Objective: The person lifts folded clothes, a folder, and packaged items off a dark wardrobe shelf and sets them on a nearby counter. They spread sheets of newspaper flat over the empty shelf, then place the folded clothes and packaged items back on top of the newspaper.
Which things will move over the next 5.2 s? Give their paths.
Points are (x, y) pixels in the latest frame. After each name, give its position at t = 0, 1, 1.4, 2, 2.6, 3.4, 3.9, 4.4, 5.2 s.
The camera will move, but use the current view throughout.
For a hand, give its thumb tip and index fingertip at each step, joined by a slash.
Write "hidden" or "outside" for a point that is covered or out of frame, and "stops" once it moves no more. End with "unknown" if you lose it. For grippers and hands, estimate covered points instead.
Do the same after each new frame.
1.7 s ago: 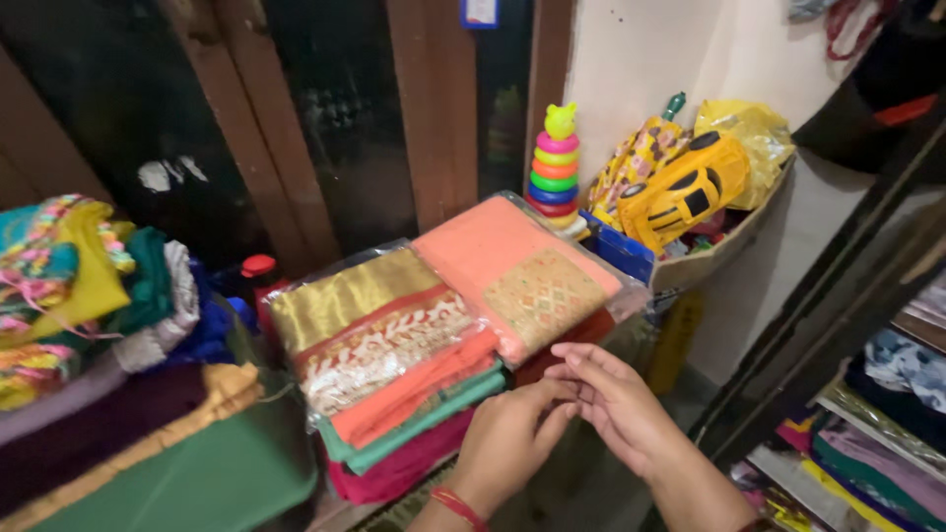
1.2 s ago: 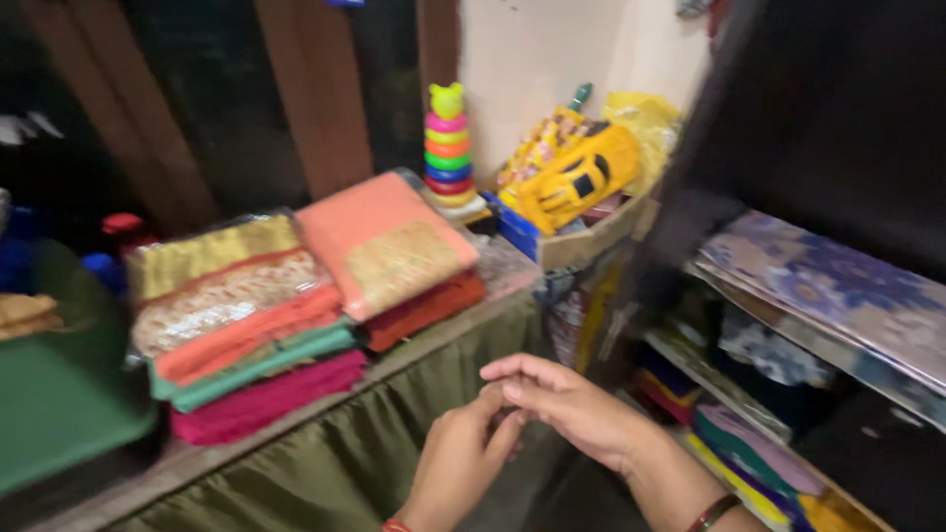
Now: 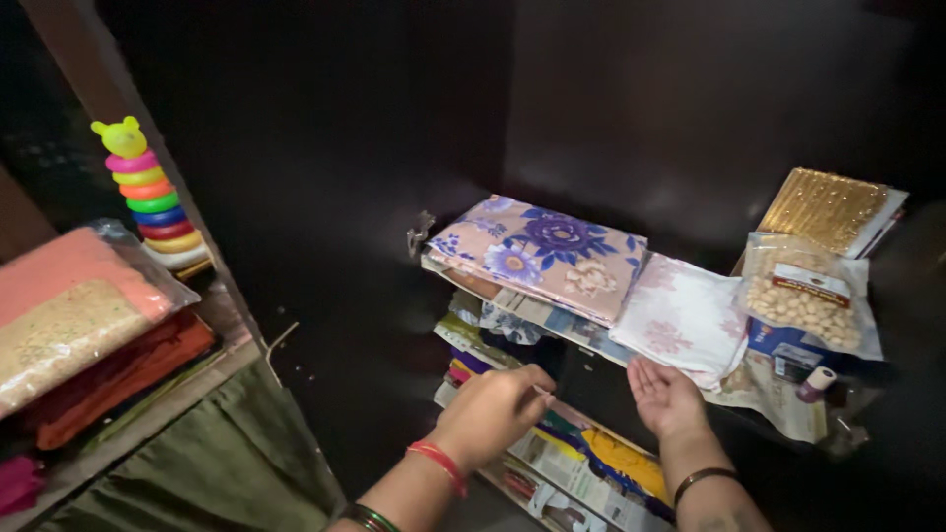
white cloth with pink floral print: (680, 318) (687, 307) (670, 322) (526, 352) (414, 451) outside outside outside outside
left hand: (549, 401)/(547, 390) (522, 416)/(520, 407) (557, 417)/(547, 359) (505, 397)/(499, 346) (404, 419)/(400, 385) outside/(3, 486) outside outside outside
right hand: (656, 351)/(643, 345) (684, 311)/(673, 320) (669, 315)/(658, 313) (561, 327)/(544, 332) (405, 404)/(403, 333) outside/(7, 497) outside outside outside

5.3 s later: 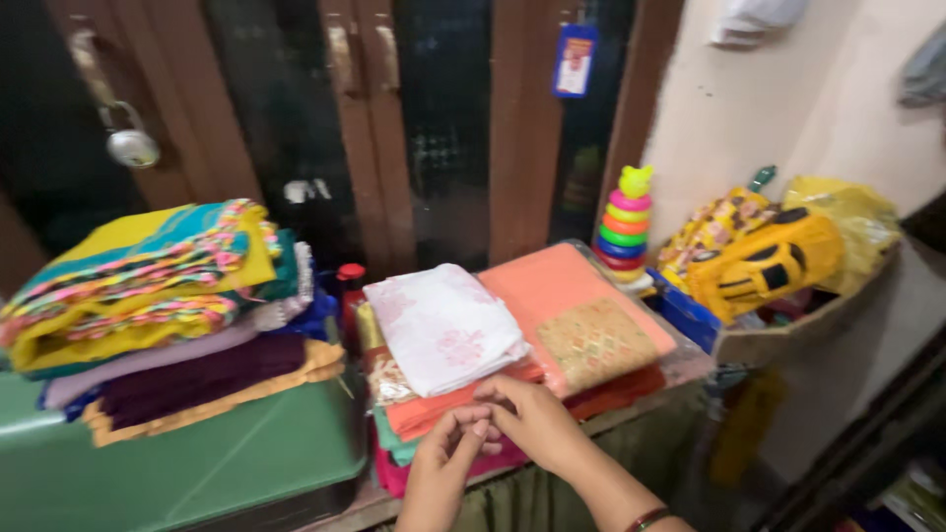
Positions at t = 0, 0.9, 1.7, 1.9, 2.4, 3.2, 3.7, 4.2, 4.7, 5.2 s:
packaged pink bedsheet with purple flowers: outside outside outside outside outside outside outside outside (616, 478) (757, 160)
left hand: (480, 425)/(489, 412) outside outside outside outside outside outside outside outside (772, 319)/(779, 278)
right hand: (493, 408)/(484, 397) outside outside outside outside outside outside outside (838, 423)/(805, 401) outside/(913, 87)

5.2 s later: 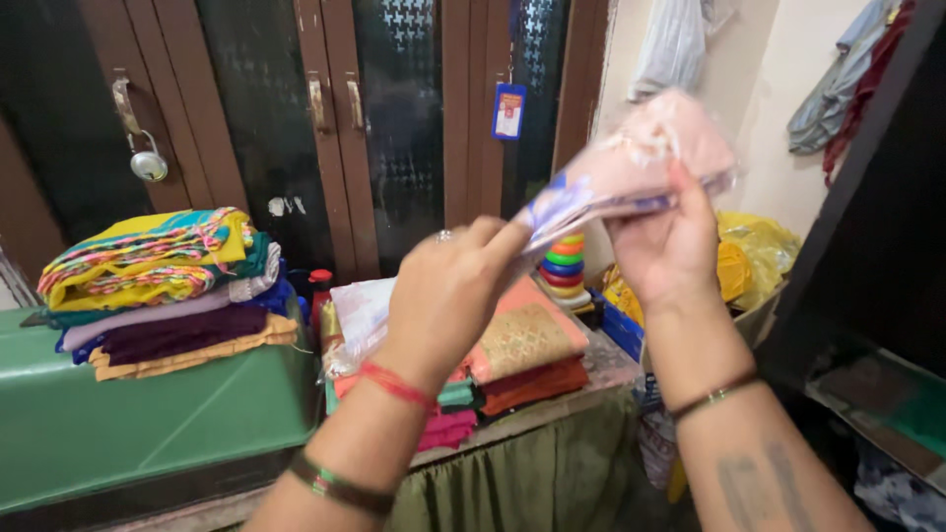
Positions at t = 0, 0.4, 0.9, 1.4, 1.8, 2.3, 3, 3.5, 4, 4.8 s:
packaged pink bedsheet with purple flowers: (606, 185) (445, 306) (442, 325) (444, 303) (437, 298) stops
green plastic folder with brown wallet: (894, 402) (894, 402) (894, 402) (894, 402) (894, 402) (894, 402) (894, 402) outside outside outside
left hand: (518, 258)/(522, 235) (430, 344)/(449, 326) (415, 365)/(438, 342) (436, 315)/(454, 303) (453, 326)/(460, 302) (595, 408)/(601, 397) (938, 496)/(926, 483) outside (889, 504)/(887, 490) (859, 492)/(854, 484)
right hand: (681, 161)/(651, 134) (548, 306)/(538, 304) (513, 329)/(514, 326) (531, 327)/(527, 327) (555, 336)/(546, 338) (625, 342)/(614, 341) outside outside outside outside

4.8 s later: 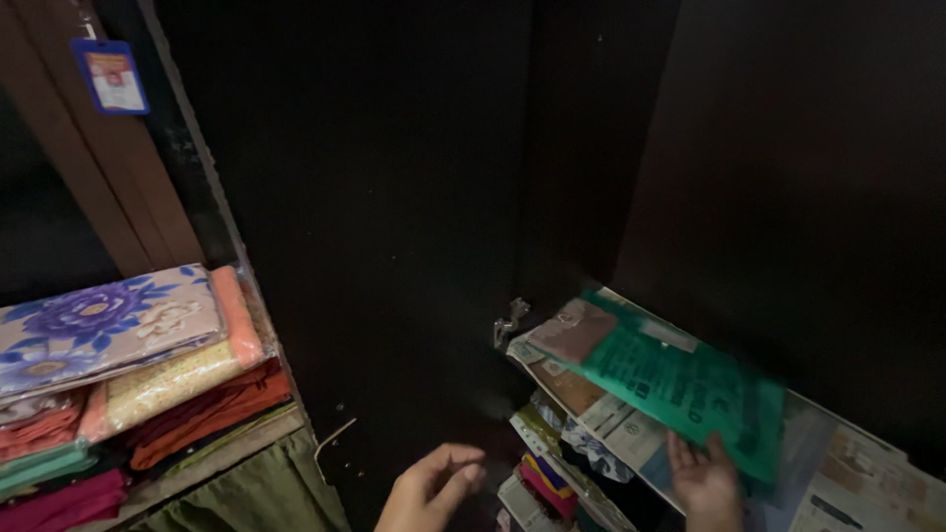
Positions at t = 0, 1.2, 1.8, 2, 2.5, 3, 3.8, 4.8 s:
green plastic folder with brown wallet: (665, 377) (560, 476) (107, 504) (50, 525) (82, 372) (79, 341) (82, 333) (82, 333)
left hand: (472, 471)/(479, 459) outside outside outside outside outside outside/(1, 446) outside
right hand: (721, 423)/(700, 418) outside outside outside (145, 362)/(161, 352) (151, 335)/(174, 327) (140, 407)/(138, 403) (513, 505)/(507, 496)

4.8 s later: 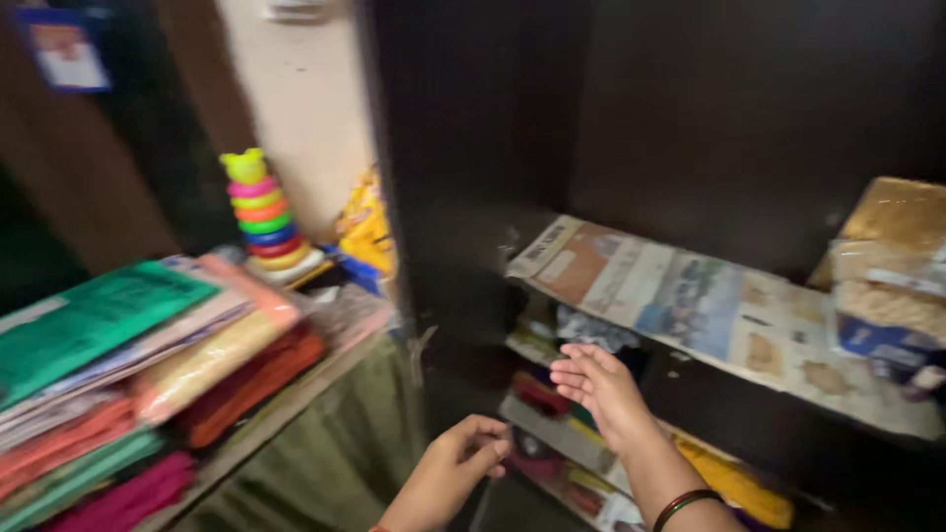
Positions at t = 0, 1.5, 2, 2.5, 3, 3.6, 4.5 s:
newspaper sheet: (709, 310) (726, 300) (724, 299) (726, 298) (734, 298) (726, 299) (731, 309)
left hand: (504, 446)/(506, 436) (621, 313)/(590, 279) (626, 321)/(579, 291) (629, 317)/(579, 291) (625, 325)/(576, 294) (616, 329)/(577, 302) (718, 371)/(701, 332)
right hand: (578, 351)/(567, 351) (744, 384)/(755, 369) (735, 379)/(749, 363) (786, 372)/(781, 355) (775, 401)/(781, 382) (742, 396)/(759, 372) (829, 434)/(890, 429)

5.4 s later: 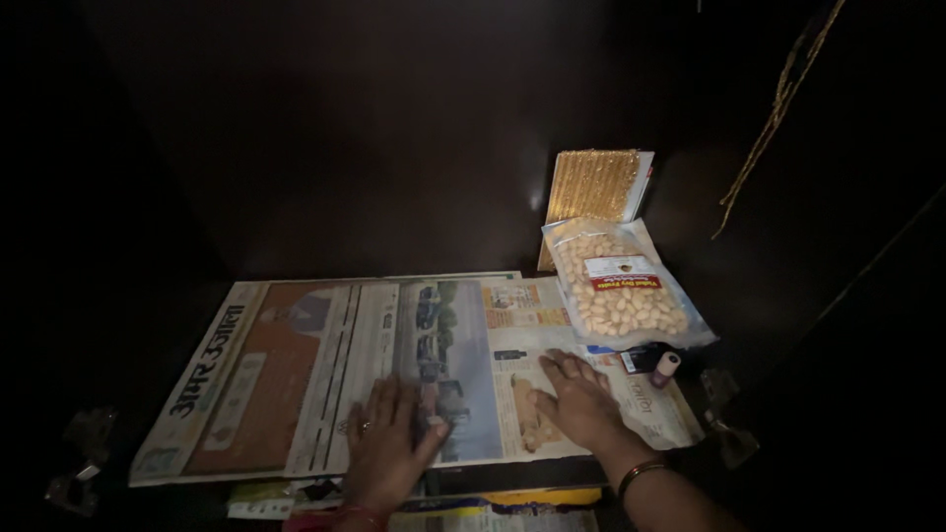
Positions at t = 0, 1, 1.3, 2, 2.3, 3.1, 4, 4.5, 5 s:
left hand: (445, 426)/(406, 383) (418, 431)/(367, 393) (413, 430)/(364, 391) (374, 500)/(364, 426) (370, 522)/(383, 468) (448, 481)/(462, 439) (471, 508)/(488, 467) (498, 523)/(505, 445) (502, 524)/(505, 447)
right hand: (536, 398)/(545, 358) (534, 385)/(546, 354) (535, 384)/(547, 354) (531, 385)/(539, 350) (501, 406)/(497, 375) (510, 468)/(491, 402) (511, 419)/(516, 418) (542, 393)/(539, 373) (531, 425)/(543, 385)

